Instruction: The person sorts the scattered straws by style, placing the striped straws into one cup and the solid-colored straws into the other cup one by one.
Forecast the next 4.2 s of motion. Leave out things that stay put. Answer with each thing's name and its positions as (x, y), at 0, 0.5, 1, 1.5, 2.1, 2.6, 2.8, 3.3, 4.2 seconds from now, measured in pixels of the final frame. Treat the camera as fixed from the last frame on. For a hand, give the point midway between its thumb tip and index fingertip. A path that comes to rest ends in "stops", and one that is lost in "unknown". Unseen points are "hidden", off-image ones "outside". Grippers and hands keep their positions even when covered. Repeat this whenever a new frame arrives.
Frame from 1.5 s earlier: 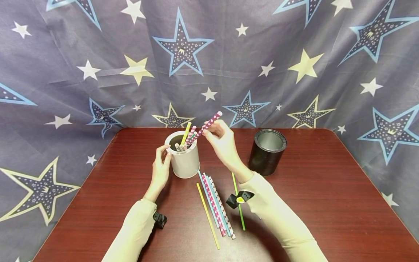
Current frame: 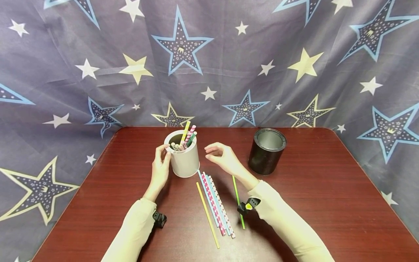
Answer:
white straw with pink pattern: (221, 205) (221, 205) (221, 205) (221, 205) (221, 205) (221, 206) (222, 205) (227, 203) (227, 200)
right hand: (202, 153) (204, 163) (207, 174) (210, 182) (211, 188) (211, 190) (212, 191) (213, 191) (215, 186)

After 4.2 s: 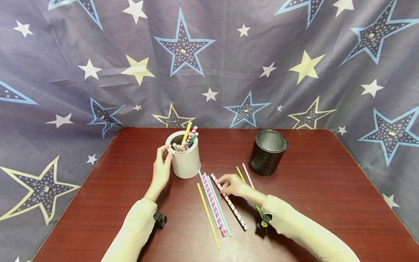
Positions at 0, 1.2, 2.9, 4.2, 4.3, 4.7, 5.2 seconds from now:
white straw with pink pattern: (228, 201) (227, 194) hidden (201, 128) (199, 130) (189, 142) hidden
right hand: (216, 187) (216, 178) unknown

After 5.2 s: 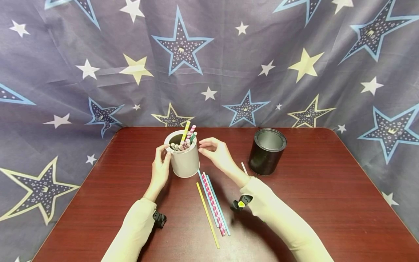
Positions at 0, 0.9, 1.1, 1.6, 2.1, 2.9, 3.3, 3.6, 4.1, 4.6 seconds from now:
right hand: (196, 146) (200, 167) (200, 173) (200, 179) (202, 184) (202, 187) stops

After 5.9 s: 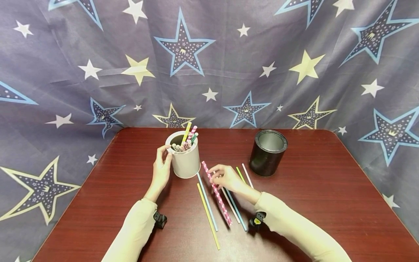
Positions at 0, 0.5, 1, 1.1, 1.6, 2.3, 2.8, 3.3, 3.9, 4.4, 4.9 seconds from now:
pink polka-dot straw: (217, 193) (215, 181) (216, 166) (215, 163) (215, 148) (216, 130) (212, 121) (202, 126) (194, 138) stops
right hand: (206, 176) (207, 164) (208, 149) (208, 146) (211, 133) (216, 122) (213, 118) (203, 122) (202, 125) (212, 134) (232, 139)

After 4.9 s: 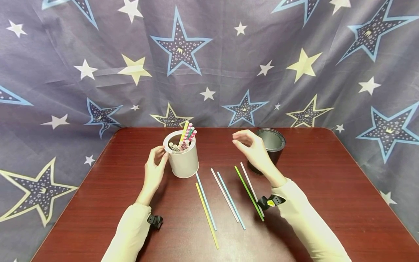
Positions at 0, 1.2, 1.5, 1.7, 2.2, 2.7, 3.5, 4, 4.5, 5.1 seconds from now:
yellow straw: (207, 215) (207, 215) (207, 215) (207, 215) (207, 215) (207, 215) (208, 215) (208, 215) (208, 213) (217, 195)
left hand: (162, 150) (182, 166) (191, 173) (197, 178) (201, 193) (199, 200) (200, 206) (201, 208) (202, 207) (210, 197)
right hand: (229, 138) (266, 145) (269, 148) (271, 150) stops

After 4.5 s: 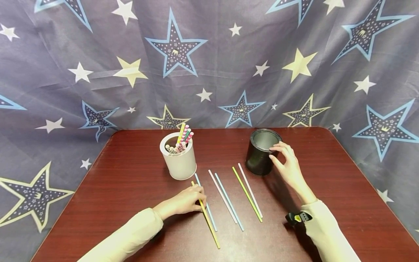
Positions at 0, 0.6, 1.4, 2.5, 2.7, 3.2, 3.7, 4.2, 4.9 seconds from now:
yellow straw: (206, 215) (214, 196) (218, 172) (234, 141) (236, 136) (247, 122) (256, 119) (258, 127) (263, 147)
left hand: (199, 209) (208, 198) (215, 179) (232, 148) (235, 144) (246, 131) (254, 126) (256, 129) (241, 146)

